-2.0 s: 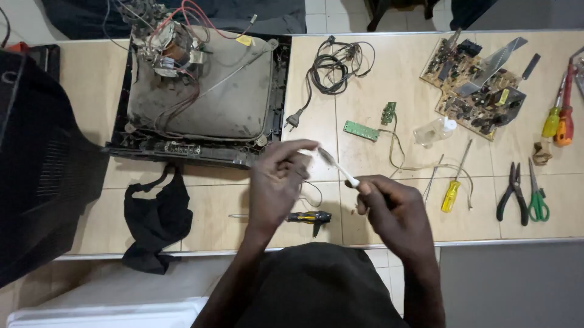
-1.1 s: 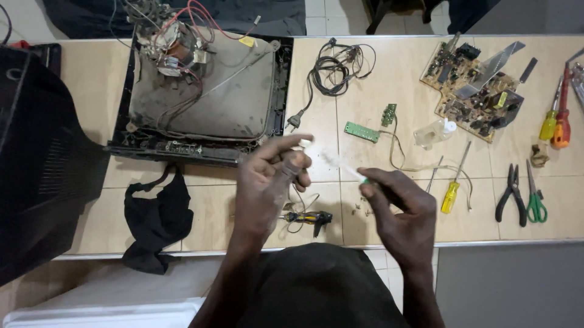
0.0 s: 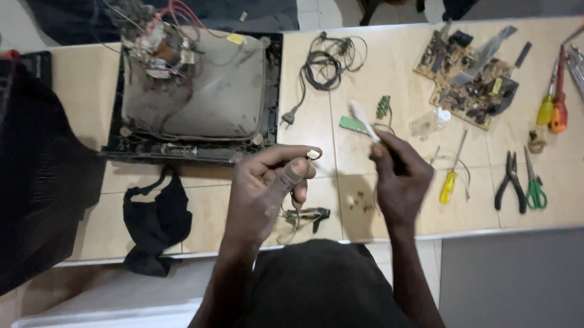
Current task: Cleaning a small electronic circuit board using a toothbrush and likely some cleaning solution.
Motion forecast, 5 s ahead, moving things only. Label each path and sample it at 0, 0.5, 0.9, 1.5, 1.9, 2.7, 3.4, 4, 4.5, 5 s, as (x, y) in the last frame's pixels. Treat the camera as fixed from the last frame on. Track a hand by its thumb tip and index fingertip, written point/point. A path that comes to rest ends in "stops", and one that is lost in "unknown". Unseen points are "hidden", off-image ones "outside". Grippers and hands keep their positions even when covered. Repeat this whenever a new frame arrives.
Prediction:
white and green toothbrush: (374, 138) (359, 165) (349, 175) (349, 159) (340, 165) (351, 162) (322, 180) (368, 170) (329, 198) (450, 146)
small green circuit board with wires and white connector: (296, 202) (293, 199) (294, 199) (293, 199) (295, 201) (294, 194) (306, 181) (286, 177) (284, 178) (362, 197)
left hand: (301, 161)/(312, 151) (290, 155)/(297, 142) (291, 152)/(301, 139) (296, 155)/(304, 141) (302, 163)/(309, 149) (276, 157)/(299, 135) (276, 156)/(301, 148) (252, 153)/(270, 134) (242, 150)/(252, 136) (333, 209)/(341, 216)
right hand: (375, 145)/(375, 136) (357, 168)/(360, 156) (348, 173)/(350, 161) (351, 162)/(351, 148) (340, 169)/(343, 153) (360, 166)/(353, 157) (323, 187)/(322, 175) (334, 187)/(340, 175) (307, 196)/(299, 190) (417, 145)/(412, 142)

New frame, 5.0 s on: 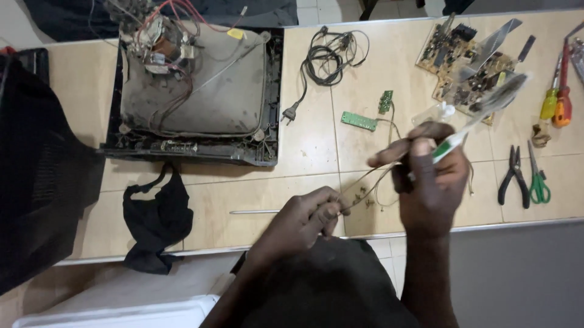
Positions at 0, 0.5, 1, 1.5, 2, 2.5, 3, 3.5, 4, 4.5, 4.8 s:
white and green toothbrush: (458, 138) (466, 166) (496, 131) (471, 174) (459, 151) (445, 182) (439, 187) (407, 151) (412, 149) (467, 167) (486, 183)
small green circuit board with wires and white connector: (367, 192) (361, 191) (376, 179) (368, 197) (358, 217) (338, 225) (304, 227) (272, 207) (266, 177) (283, 184) (300, 191)
left hand: (338, 205)/(346, 212) (328, 189)/(333, 200) (329, 214)/(336, 214) (310, 191)/(314, 191) (307, 227)/(313, 222) (285, 244)/(290, 249) (253, 240)/(256, 246) (233, 226)/(237, 233) (220, 190)/(225, 192) (234, 206)/(269, 194) (255, 200)/(287, 194)
right hand: (424, 138)/(419, 135) (416, 173)/(419, 169) (458, 123)/(461, 121) (427, 180)/(425, 179) (425, 159)/(423, 153) (422, 174)/(417, 175) (424, 174)/(415, 171) (393, 143)/(383, 136) (376, 138)/(377, 136) (432, 147)/(430, 154) (466, 157)/(463, 169)

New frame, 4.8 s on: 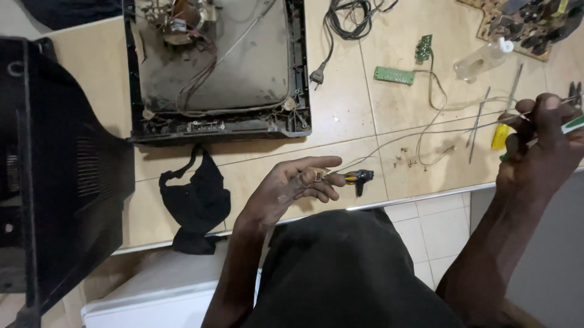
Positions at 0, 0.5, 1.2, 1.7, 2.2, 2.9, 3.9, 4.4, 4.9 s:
white and green toothbrush: (575, 124) outside (573, 113) outside outside (385, 57) (543, 160) (503, 105) (506, 88)
small green circuit board with wires and white connector: (365, 157) (401, 110) (412, 116) (431, 125) (429, 140) (337, 145) (316, 183) (316, 183) (311, 160)
clear plastic bottle with white cap: (482, 60) (482, 60) (482, 60) (482, 60) (482, 60) (482, 60) (482, 60) (482, 60) (488, 74)
left hand: (315, 172)/(340, 162) (348, 152)/(331, 134) (319, 124)/(304, 107) (336, 141)/(323, 127) (347, 162)/(338, 149) (309, 184)/(289, 173) (402, 132)/(396, 115) (293, 174)/(277, 151) (298, 179)/(287, 162)
right hand: (547, 97)/(543, 111) (549, 94)/(538, 109) (536, 117)/(525, 117) (554, 107)/(543, 111) (552, 100)/(544, 106) (368, 74)/(373, 70) (520, 154)/(516, 152) (522, 72)/(497, 92) (503, 63)/(501, 76)

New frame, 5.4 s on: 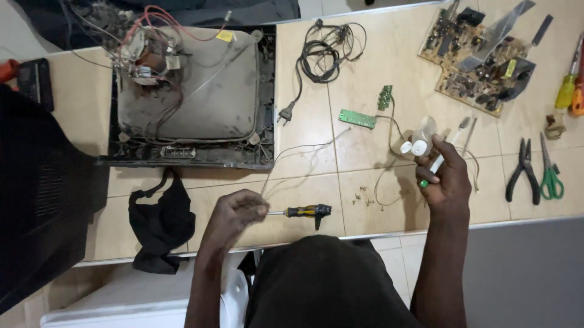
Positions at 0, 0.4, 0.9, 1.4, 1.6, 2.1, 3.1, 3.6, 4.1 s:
white and green toothbrush: (442, 157) (451, 147) (445, 140) (453, 146) (457, 144) (447, 157) (442, 140) (458, 159) (355, 164)
small green circuit board with wires and white connector: (263, 193) (313, 167) (333, 145) (336, 143) (338, 141) (328, 144) (320, 141) (316, 133) (329, 138)
clear plastic bottle with white cap: (423, 137) (425, 134) (395, 137) (399, 138) (406, 138) (445, 136) (425, 116) (420, 115) (420, 115)
left hand: (269, 210)/(265, 200) (309, 157)/(305, 160) (326, 135)/(322, 134) (327, 133)/(328, 130) (328, 135)/(330, 130) (317, 137)/(318, 136) (312, 136)/(312, 134) (316, 139)/(308, 133) (327, 138)/(321, 135)
right hand: (434, 136)/(435, 148) (432, 144)/(434, 137) (394, 145)/(416, 124) (393, 149)/(431, 119) (403, 148)/(431, 122) (451, 126)/(444, 130) (442, 120)/(433, 121) (463, 167)/(449, 169) (358, 169)/(358, 159)

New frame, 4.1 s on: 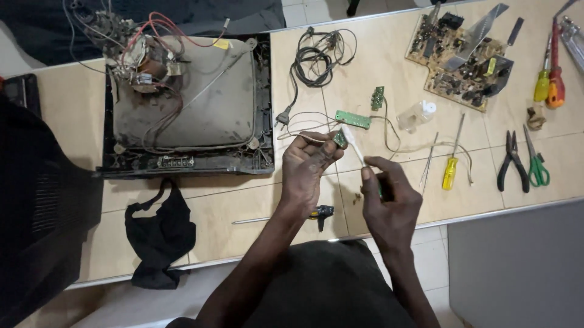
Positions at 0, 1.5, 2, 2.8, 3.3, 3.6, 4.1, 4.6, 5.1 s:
white and green toothbrush: (364, 164) (364, 163) (360, 175) (368, 177) (353, 174) (365, 168) (357, 176) (360, 171) (359, 167)
small green circuit board with wires and white connector: (339, 139) (335, 142) (323, 135) (332, 134) (333, 133) (340, 136) (331, 139) stops
left hand: (333, 141)/(326, 139) (328, 143)/(321, 141) (314, 140)/(308, 137) (323, 137)/(316, 134) (323, 136)/(315, 134) (329, 139)/(322, 137) (329, 142)/(321, 133) (332, 140)/(321, 132) (336, 144)/(325, 135)
right hand: (368, 169)/(367, 159) (361, 167)/(362, 160) (361, 181)/(360, 174) (366, 180)/(366, 172) (353, 179)/(353, 170) (362, 167)/(361, 156) (361, 182)/(359, 173) (359, 173)/(360, 164) (361, 169)/(359, 159)

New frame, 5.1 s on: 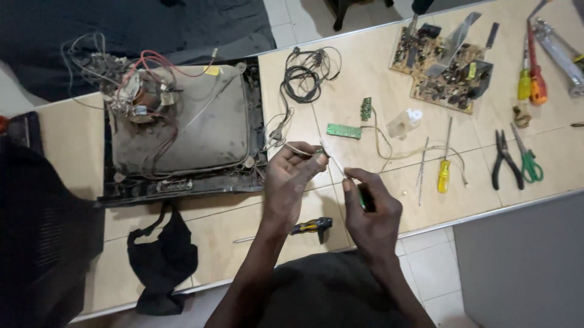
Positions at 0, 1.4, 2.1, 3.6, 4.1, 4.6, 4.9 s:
white and green toothbrush: (347, 178) (319, 177) (322, 179) (326, 176) (343, 166) (329, 165) (329, 167)
small green circuit board with wires and white connector: (319, 152) (310, 153) (306, 149) (303, 158) (306, 161) (314, 180) (312, 179)
left hand: (323, 157)/(313, 149) (304, 159)/(296, 152) (296, 156)/(292, 149) (301, 163)/(293, 156) (301, 168)/(294, 158) (310, 185)/(304, 163) (309, 182)/(305, 165)
right hand: (350, 180)/(347, 170) (322, 181)/(319, 169) (325, 182)/(323, 171) (330, 181)/(328, 171) (347, 171)/(345, 161) (323, 174)/(323, 171) (320, 174)/(320, 172)

